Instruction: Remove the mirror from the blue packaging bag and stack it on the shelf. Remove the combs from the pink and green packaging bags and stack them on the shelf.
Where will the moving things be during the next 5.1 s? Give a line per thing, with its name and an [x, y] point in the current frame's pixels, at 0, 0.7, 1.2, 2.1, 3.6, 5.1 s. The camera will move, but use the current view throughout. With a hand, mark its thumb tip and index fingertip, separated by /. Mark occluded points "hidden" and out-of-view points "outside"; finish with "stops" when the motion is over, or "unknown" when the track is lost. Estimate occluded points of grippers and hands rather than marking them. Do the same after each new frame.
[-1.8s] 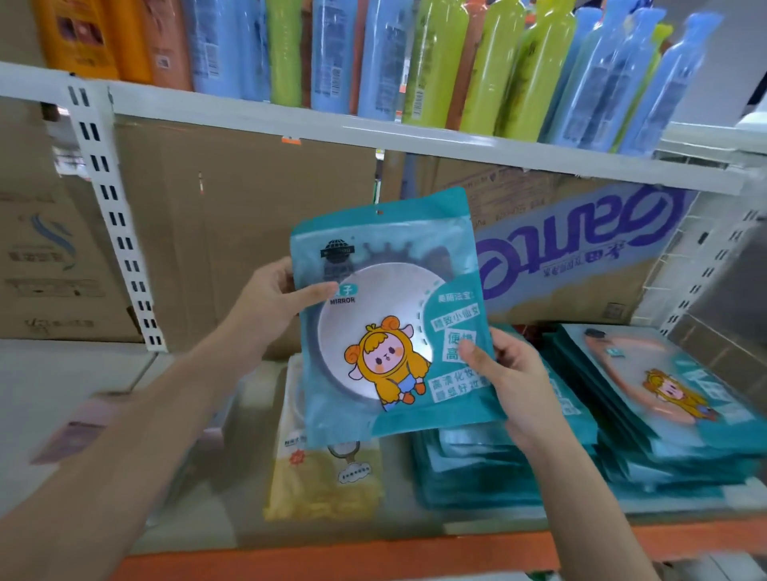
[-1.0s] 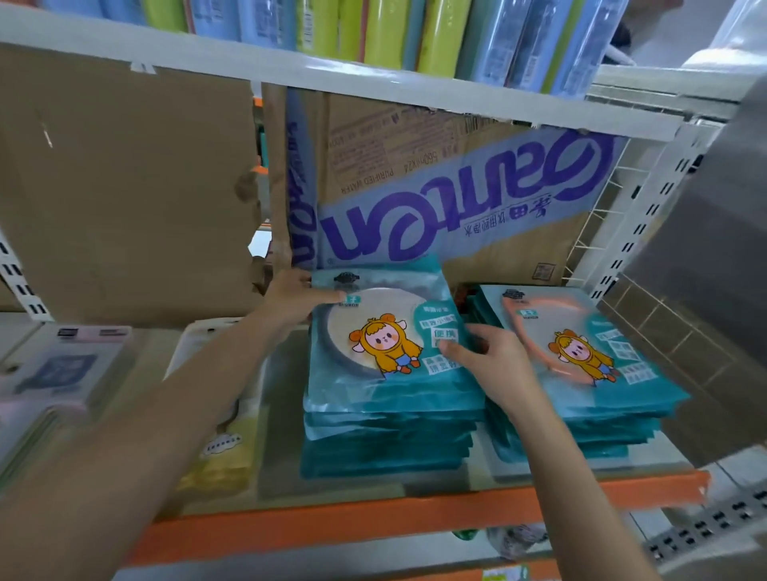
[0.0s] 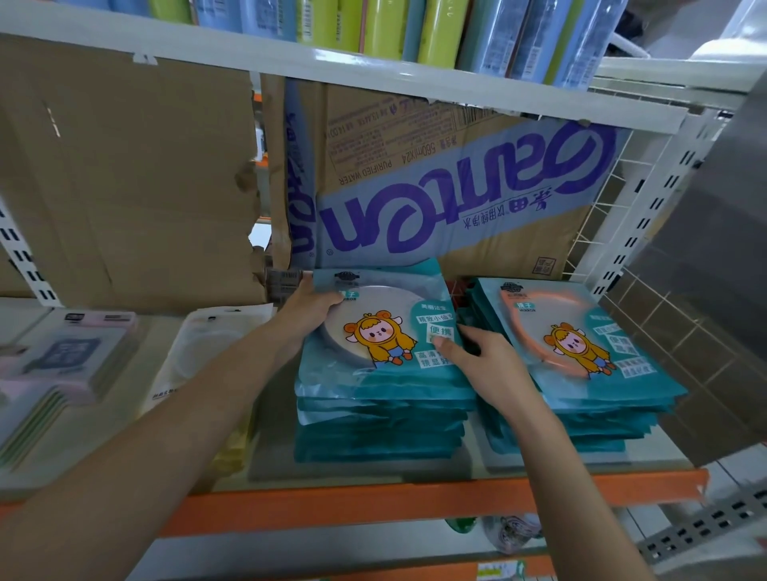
cream paddle-shaped hand mirror in pink packaging: outside outside outside outside outside [34, 354]
left hand: [342, 294]/[344, 282] [270, 286]/[247, 246] [39, 303]/[27, 253] outside outside [50, 319]/[50, 315]
right hand: [431, 335]/[433, 333] [371, 305]/[390, 268] [129, 307]/[166, 264] outside/[45, 300] outside outside

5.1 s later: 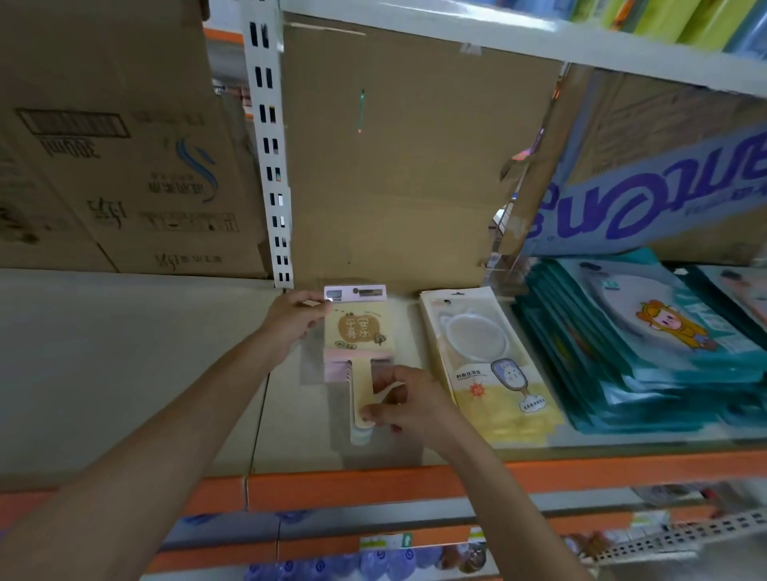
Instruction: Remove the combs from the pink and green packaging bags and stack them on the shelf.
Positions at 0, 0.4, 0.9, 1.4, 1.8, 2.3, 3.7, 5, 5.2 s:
left hand: [335, 304]/[331, 300] [332, 306]/[329, 301] [345, 342]/[318, 303] [352, 365]/[348, 317] [345, 366]/[348, 327] [331, 369]/[307, 309] outside outside outside
right hand: [361, 417]/[369, 391] [359, 414]/[370, 392] [388, 371]/[399, 346] [383, 352]/[389, 340] [385, 352]/[392, 337] [393, 354]/[395, 314] outside outside outside

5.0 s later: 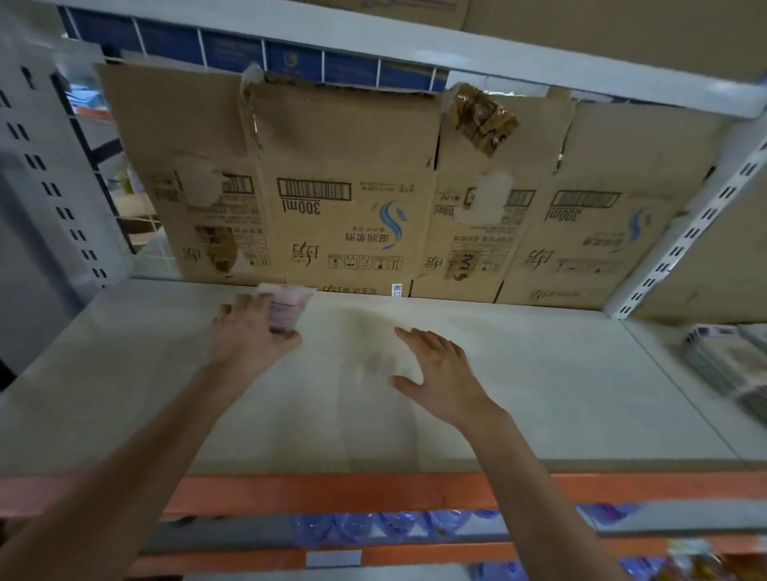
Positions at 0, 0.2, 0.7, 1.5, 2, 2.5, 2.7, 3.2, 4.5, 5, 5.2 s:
green paddle-shaped hand mirror in packaging: [280, 311] [357, 315] [617, 356] outside outside outside outside outside outside stops
left hand: [295, 333]/[268, 300] [366, 336]/[343, 299] [604, 381]/[552, 325] outside outside outside outside outside [757, 383]/[755, 353] [762, 385]/[752, 356] outside/[736, 356]
right hand: [387, 371]/[395, 320] [438, 376]/[448, 324] [661, 421]/[665, 367] outside outside outside outside outside outside outside outside

